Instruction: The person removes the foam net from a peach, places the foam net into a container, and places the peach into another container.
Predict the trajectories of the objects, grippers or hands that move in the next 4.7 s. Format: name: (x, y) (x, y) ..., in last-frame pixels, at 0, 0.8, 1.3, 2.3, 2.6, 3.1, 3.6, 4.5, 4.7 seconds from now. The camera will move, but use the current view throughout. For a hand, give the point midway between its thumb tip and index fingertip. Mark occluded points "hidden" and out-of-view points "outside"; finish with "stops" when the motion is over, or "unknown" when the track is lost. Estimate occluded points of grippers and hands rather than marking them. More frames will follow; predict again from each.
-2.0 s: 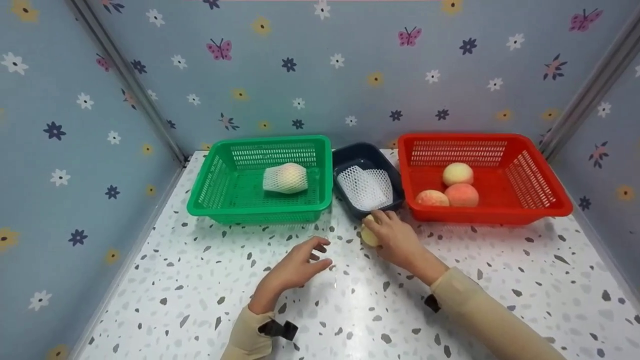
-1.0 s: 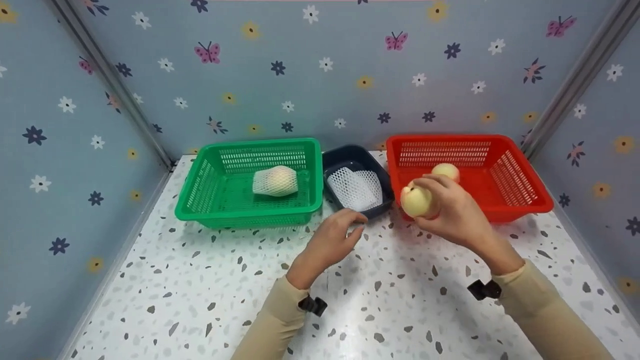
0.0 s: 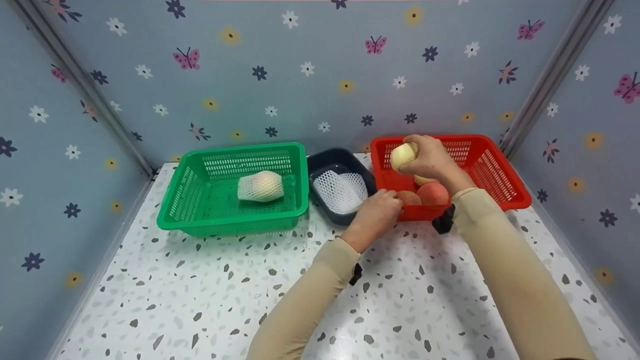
pale yellow peach: (404, 157) (395, 164) (395, 178) (403, 181) stops
left hand: (391, 203) (388, 204) (388, 205) (388, 205) (389, 206) (392, 205) (391, 206) (325, 202) (288, 175)
right hand: (394, 151) (385, 158) (380, 175) (391, 152) (398, 141) (405, 148) (409, 183) (379, 229) (374, 236)

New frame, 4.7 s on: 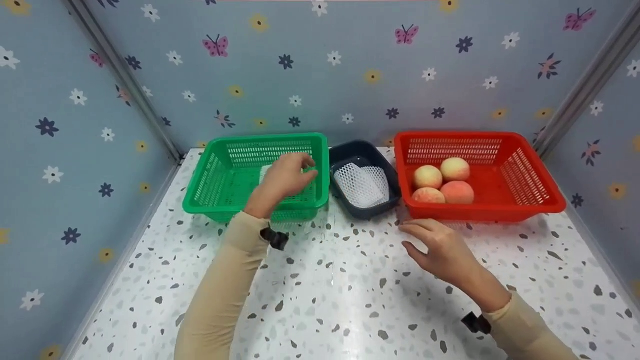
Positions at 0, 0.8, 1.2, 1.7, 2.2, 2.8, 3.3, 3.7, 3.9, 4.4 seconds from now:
yellow peach with pink blush: (288, 175) (288, 175) (288, 175) (292, 174) (288, 177) (301, 160) (311, 164) (326, 180) (336, 189) (359, 211)
white foam net sleeve: (265, 174) (265, 174) (265, 174) (291, 168) (289, 170) (302, 154) (312, 157) (326, 172) (336, 182) (364, 210)
left hand: (311, 166) (274, 153) (280, 159) (295, 167) (283, 173) (297, 154) (309, 159) (327, 177) (337, 184) (358, 203)
right hand: (394, 231) (344, 209) (314, 199) (313, 201) (311, 199) (315, 201) (349, 218) (379, 236) (386, 238) (393, 243)

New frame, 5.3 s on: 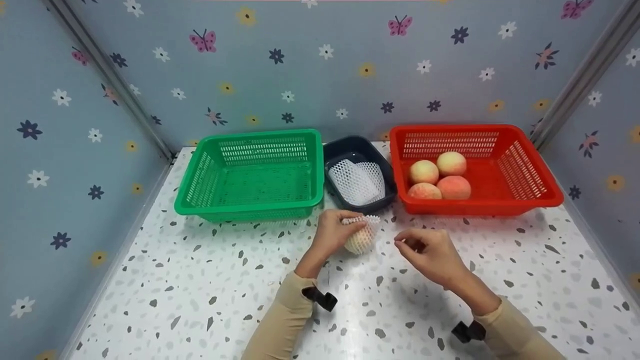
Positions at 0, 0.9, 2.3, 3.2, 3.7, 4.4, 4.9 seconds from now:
yellow peach with pink blush: (359, 238) (361, 238) (363, 239) (374, 236) stops
white foam net sleeve: (360, 233) (361, 232) (364, 236) (375, 225) (380, 218) (373, 176) (370, 157)
left hand: (356, 215) (359, 213) (330, 219) (333, 217) (339, 211) (341, 204) (343, 203)
right hand: (390, 240) (391, 237) (368, 216) (373, 199) (387, 196) (395, 180) (382, 170)

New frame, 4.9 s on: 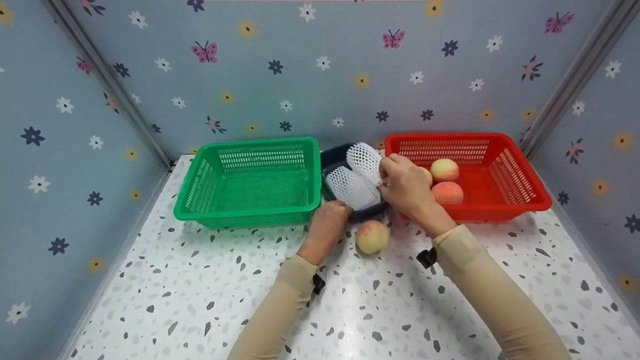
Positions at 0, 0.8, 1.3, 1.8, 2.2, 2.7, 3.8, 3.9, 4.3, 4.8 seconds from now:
white foam net sleeve: (366, 163) (365, 169) (361, 177) stops
right hand: (378, 176) (363, 172) (358, 186) (344, 188) (347, 192) stops

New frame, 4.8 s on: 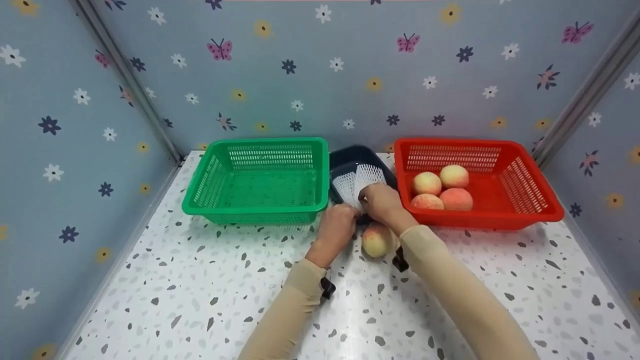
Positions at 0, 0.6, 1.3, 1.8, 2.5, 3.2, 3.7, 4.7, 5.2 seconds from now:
yellow peach with pink blush: (377, 241) (377, 240) (374, 241) (383, 240) (433, 235) (470, 212) (494, 182) (485, 196) (484, 201)
left hand: (347, 212) (351, 213) (348, 215) (357, 213) (396, 207) (405, 205) stops
right hand: (355, 196) (366, 220) (359, 234) (368, 234) (418, 228) (455, 202) (480, 172) (468, 188) (473, 191)

